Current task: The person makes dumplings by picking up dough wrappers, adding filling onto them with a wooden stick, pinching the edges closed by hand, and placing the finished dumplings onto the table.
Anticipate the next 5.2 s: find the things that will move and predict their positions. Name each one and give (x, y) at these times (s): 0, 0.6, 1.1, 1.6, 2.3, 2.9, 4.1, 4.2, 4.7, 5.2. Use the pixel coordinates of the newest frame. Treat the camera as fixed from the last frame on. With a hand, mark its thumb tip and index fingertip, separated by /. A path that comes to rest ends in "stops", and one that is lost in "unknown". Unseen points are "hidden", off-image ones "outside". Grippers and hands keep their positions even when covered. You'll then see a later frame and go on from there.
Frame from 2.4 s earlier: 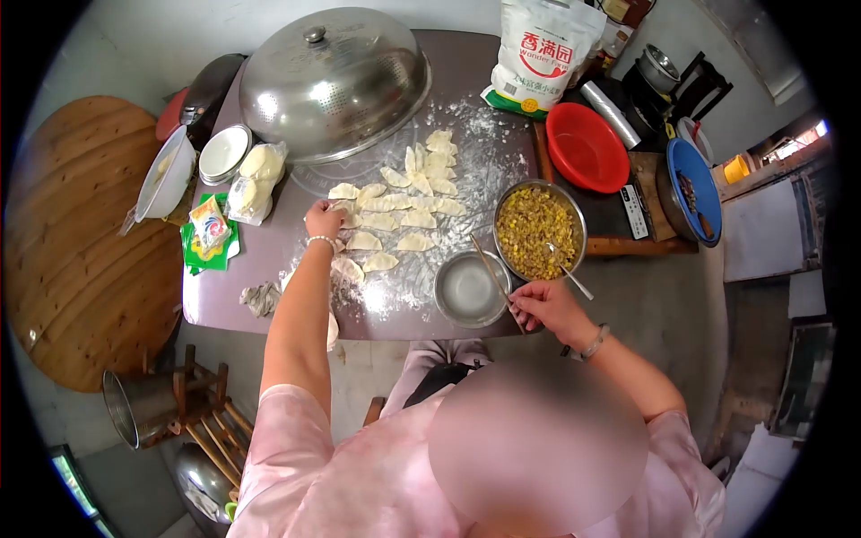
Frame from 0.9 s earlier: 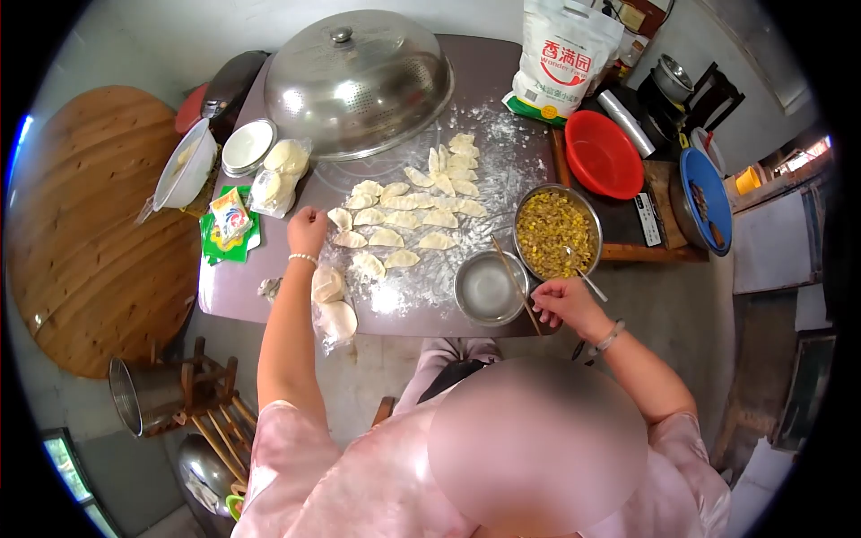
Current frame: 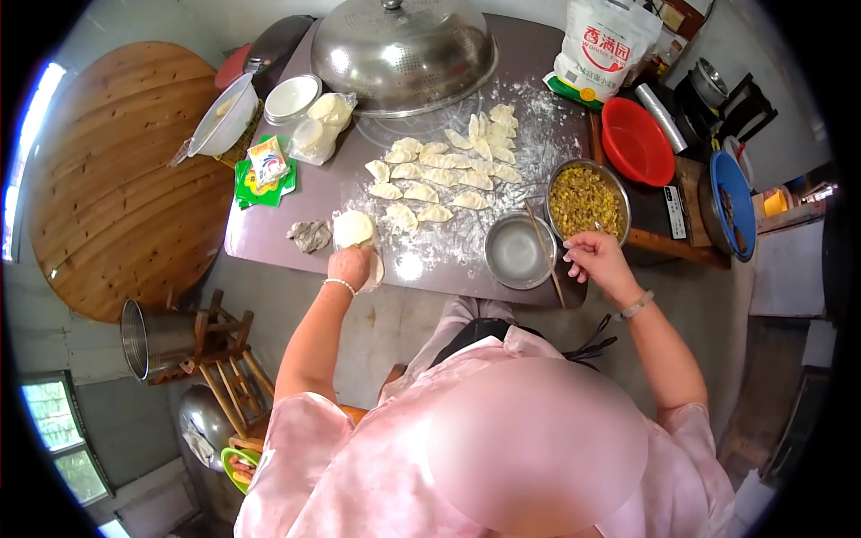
round dough wrapper: (354, 227) (353, 229) (464, 264) (485, 286) (541, 258) (547, 270) (514, 269) (512, 270) (493, 264) (469, 273)
left hand: (366, 257)/(366, 257) (361, 257)/(361, 253) (444, 242)/(447, 243) (471, 262)/(465, 253) (340, 258)/(335, 256) (334, 258)/(322, 250) (490, 240)/(525, 240) (497, 241)/(520, 241) (464, 224)/(511, 226) (458, 255)/(476, 246)
right hand: (571, 251)/(565, 247) (568, 254)/(562, 250) (490, 271)/(486, 207) (477, 273)/(468, 256) (537, 249)/(526, 234) (543, 261)/(533, 244) (516, 263)/(502, 245) (517, 263)/(504, 246) (507, 281)/(498, 265) (575, 252)/(571, 244)

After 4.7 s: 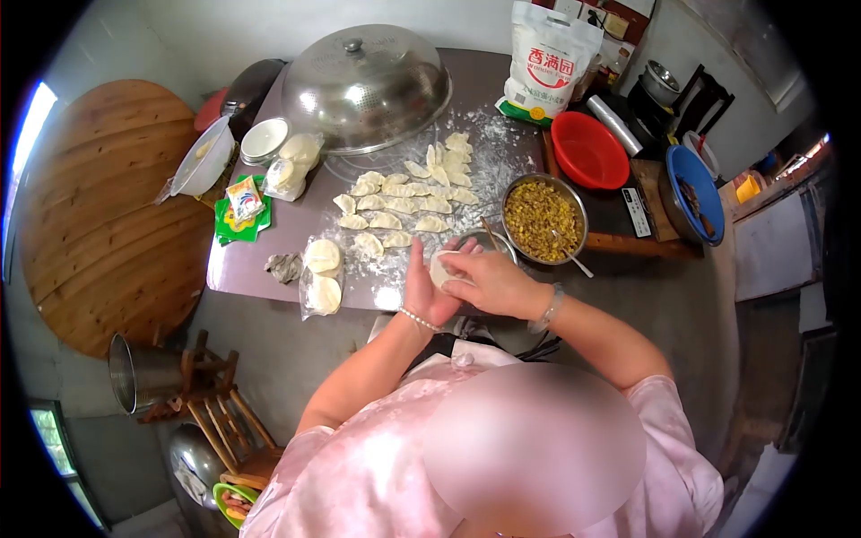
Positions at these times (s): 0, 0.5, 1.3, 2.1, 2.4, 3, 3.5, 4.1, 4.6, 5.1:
round dough wrapper: (445, 270) (432, 288) (452, 278) (481, 275) (479, 277) (485, 275) (480, 277) (494, 267) (531, 224) (541, 225)
metal spoon: (570, 254) (570, 254) (574, 246) (584, 239) (590, 225) (586, 247) (573, 243) (572, 247) (581, 225) (570, 233)
left hand: (417, 237)/(462, 237) (420, 272)/(436, 263) (436, 261)/(461, 257) (468, 254)/(488, 254) (466, 257)/(487, 255) (471, 254)/(491, 252) (465, 257)/(486, 254) (480, 244)/(502, 245) (510, 201)/(536, 204) (524, 204)/(546, 204)
right hand: (457, 281)/(448, 269) (529, 255)/(525, 249) (572, 264)/(587, 244) (584, 241)/(583, 240) (594, 248)/(595, 242) (589, 263)/(591, 267) (579, 257)/(579, 260) (581, 256)/(574, 257) (595, 240)/(585, 238) (583, 249)/(578, 243)

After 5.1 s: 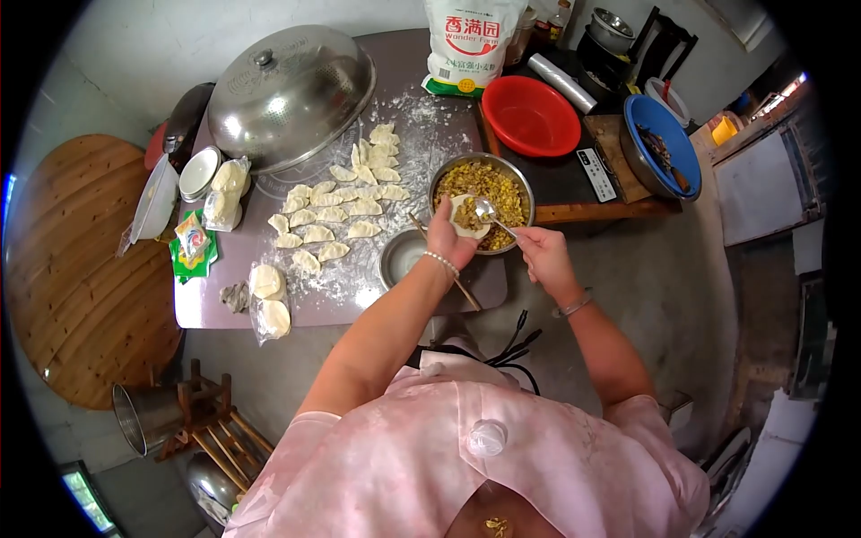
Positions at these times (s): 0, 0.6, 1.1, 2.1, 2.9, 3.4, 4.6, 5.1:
round dough wrapper: (470, 217) (449, 226) (412, 247) (339, 290) (328, 300) (341, 293) (417, 282) (415, 287)
wooden stick: (459, 282) (459, 282) (429, 282) (401, 284) (400, 257) (408, 285) (422, 289) (408, 285)
metal spoon: (500, 222) (514, 227) (506, 242) stops
left hand: (446, 197)/(472, 191) (430, 209)/(453, 202) unknown
right hand: (518, 239)/(514, 231) (526, 231)/(521, 233) (459, 276)/(453, 261) (457, 280)/(457, 276) (452, 273)/(453, 260) (455, 280)/(462, 272) (478, 284)/(464, 274) (475, 276)/(458, 268)

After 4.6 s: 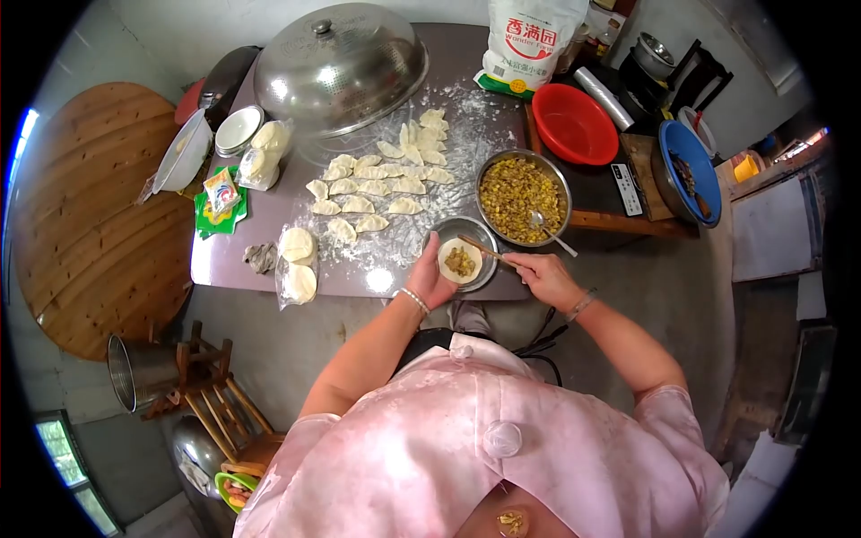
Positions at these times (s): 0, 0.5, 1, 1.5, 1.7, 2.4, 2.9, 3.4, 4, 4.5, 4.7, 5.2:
round dough wrapper: (460, 261) (459, 265) (433, 253) (442, 243) (441, 239) (427, 241) (431, 240) (455, 241) (464, 251) (443, 256) (439, 247) (448, 233)
wooden stick: (495, 256) (488, 248) (487, 252) (492, 257) (493, 259) (503, 259) (496, 262) (483, 267) (479, 243) (497, 249) (490, 261) (483, 262)
left hand: (432, 232)/(471, 237) (434, 232)/(474, 243) (397, 230)/(442, 231) (402, 222)/(448, 219) (402, 221)/(447, 216) (386, 223)/(432, 217) (389, 226)/(435, 218) (409, 220)/(459, 216) (422, 220)/(474, 224) (402, 229)/(453, 232) (395, 228)/(443, 223) (399, 224)/(444, 208)
right hand: (521, 270)/(508, 258) (520, 262)/(505, 251) (517, 263)/(505, 257) (526, 274)/(511, 261) (528, 276)/(514, 264) (532, 268)/(517, 261) (523, 273)/(511, 262) (516, 277)/(501, 266) (518, 254)/(501, 246) (529, 255)/(513, 250) (514, 269)/(501, 264) (503, 275)/(487, 261)

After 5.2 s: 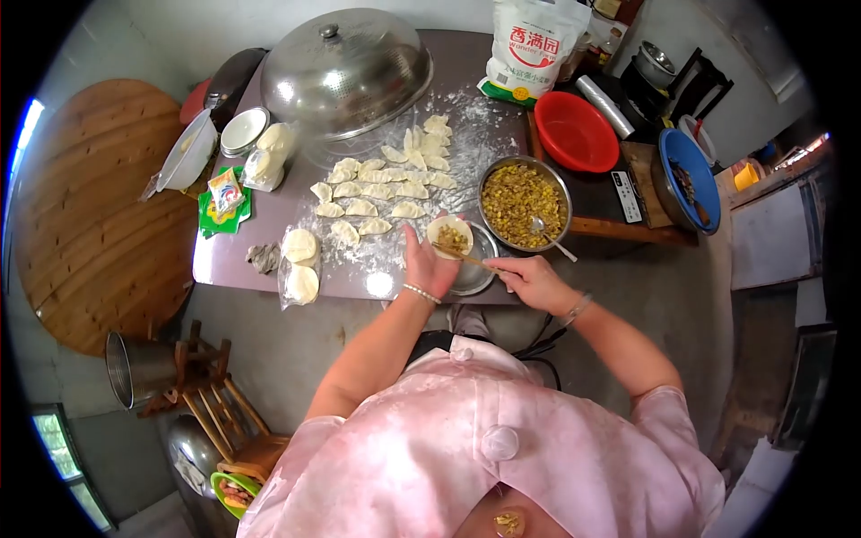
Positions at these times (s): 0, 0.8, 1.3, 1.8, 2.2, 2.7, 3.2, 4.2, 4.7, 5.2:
round dough wrapper: (451, 237) (452, 235) (437, 244) (432, 249) (442, 247) (464, 258) (471, 260) (468, 267) stops
wooden stick: (484, 265) (478, 262) (512, 235) (498, 218) (495, 224) (487, 218) stops
left hand: (403, 226)/(447, 211) (402, 219)/(450, 205) (389, 228)/(438, 215) (385, 231)/(432, 219) (396, 226)/(445, 217) (422, 223)/(475, 230) (431, 223)/(486, 230) (477, 287)/(488, 245) (457, 267)/(486, 246) (465, 264)/(486, 247)
right hand: (504, 278)/(489, 264) (511, 278)/(498, 264) (531, 252)/(530, 251) (514, 232)/(516, 235) (516, 229)/(520, 222) (505, 269)/(498, 262) (497, 287)/(493, 281) (492, 265)/(495, 262) stops

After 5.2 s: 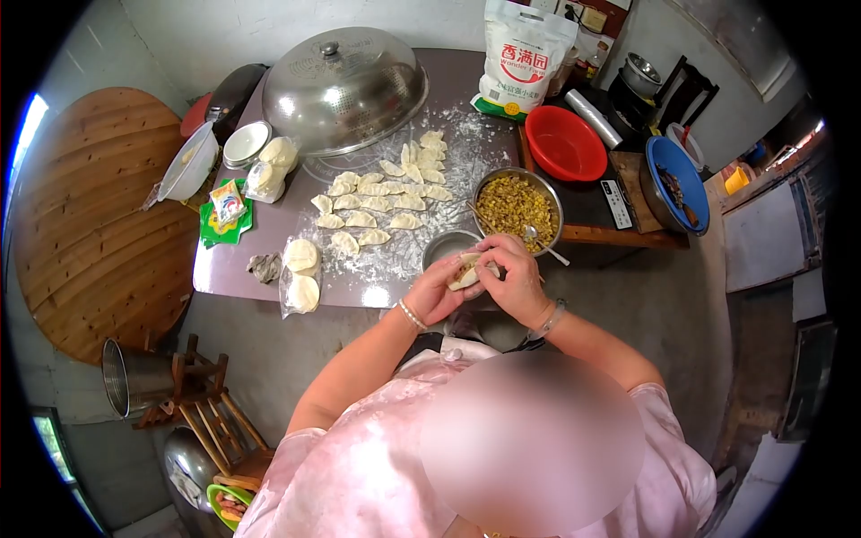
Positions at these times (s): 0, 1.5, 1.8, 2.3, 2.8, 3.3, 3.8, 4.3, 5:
left hand: (463, 264)/(482, 248) (476, 288)/(488, 262) (479, 283)/(482, 254) (475, 272)/(477, 260) (458, 264)/(473, 260) (459, 268)/(462, 267) (461, 277)/(460, 267) (468, 280)/(463, 269) (460, 267)/(461, 261)

